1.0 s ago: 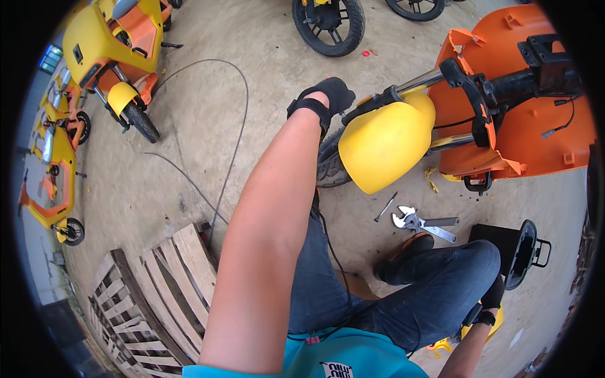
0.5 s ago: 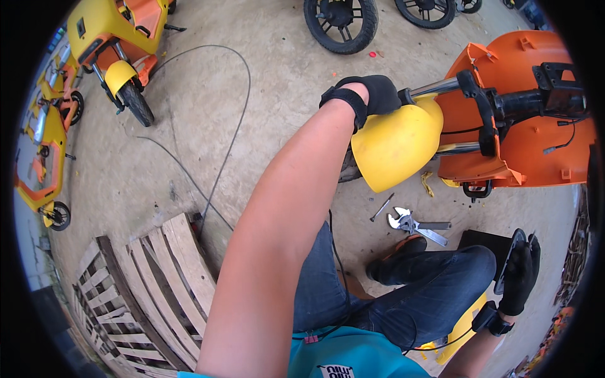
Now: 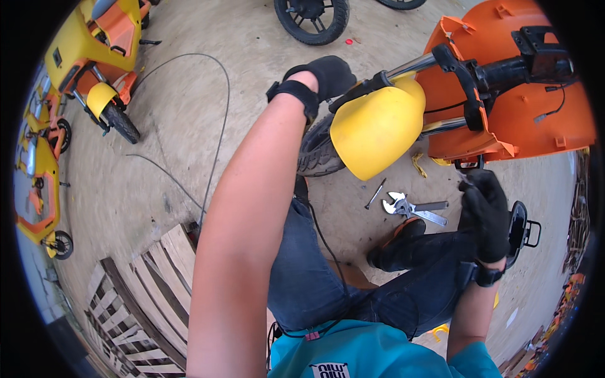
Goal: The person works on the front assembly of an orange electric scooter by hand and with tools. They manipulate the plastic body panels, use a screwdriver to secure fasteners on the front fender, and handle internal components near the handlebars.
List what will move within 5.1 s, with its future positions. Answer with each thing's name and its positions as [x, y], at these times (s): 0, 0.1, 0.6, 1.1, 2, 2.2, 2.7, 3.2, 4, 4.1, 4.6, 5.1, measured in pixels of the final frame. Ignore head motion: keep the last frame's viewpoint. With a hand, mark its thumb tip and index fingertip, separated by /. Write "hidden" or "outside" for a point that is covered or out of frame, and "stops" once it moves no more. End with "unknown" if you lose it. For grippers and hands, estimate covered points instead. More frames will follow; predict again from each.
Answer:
small metal screwdriver bit with black holder: [464, 177] [444, 180] [440, 181] [446, 176] [469, 155] [463, 163] [429, 187] [444, 194] [447, 200] [451, 202] [458, 195] [460, 192]
left hand: [340, 83]/[343, 82] [336, 85]/[340, 83] [345, 85]/[339, 85] [352, 90]/[349, 85] [477, 157]/[471, 137] [483, 157]/[479, 150] [439, 164]/[436, 170] [435, 209]/[446, 182] [446, 207]/[436, 196] [449, 206]/[440, 195] stops
right hand: [470, 189]/[469, 175] [453, 187]/[451, 175] [450, 186]/[446, 177] [458, 180]/[453, 170] [481, 177]/[468, 168] [459, 178]/[452, 166] [472, 194]/[465, 185] [456, 198]/[453, 190] [463, 190]/[458, 188] [465, 189]/[460, 188] [475, 186]/[466, 186] [480, 185]/[464, 183]

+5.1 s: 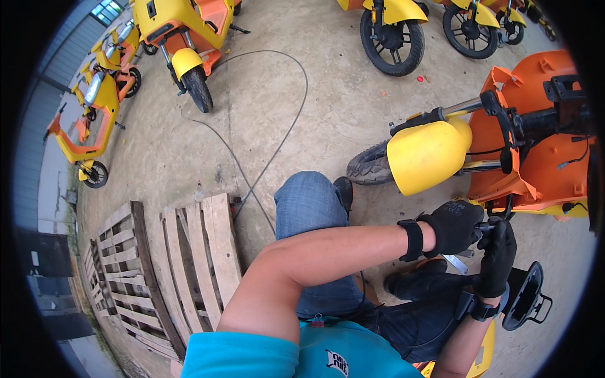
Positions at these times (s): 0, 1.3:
small metal screwdriver bit with black holder: [484, 227] [477, 211]
left hand: [471, 233]/[471, 226] [470, 223]/[474, 208]

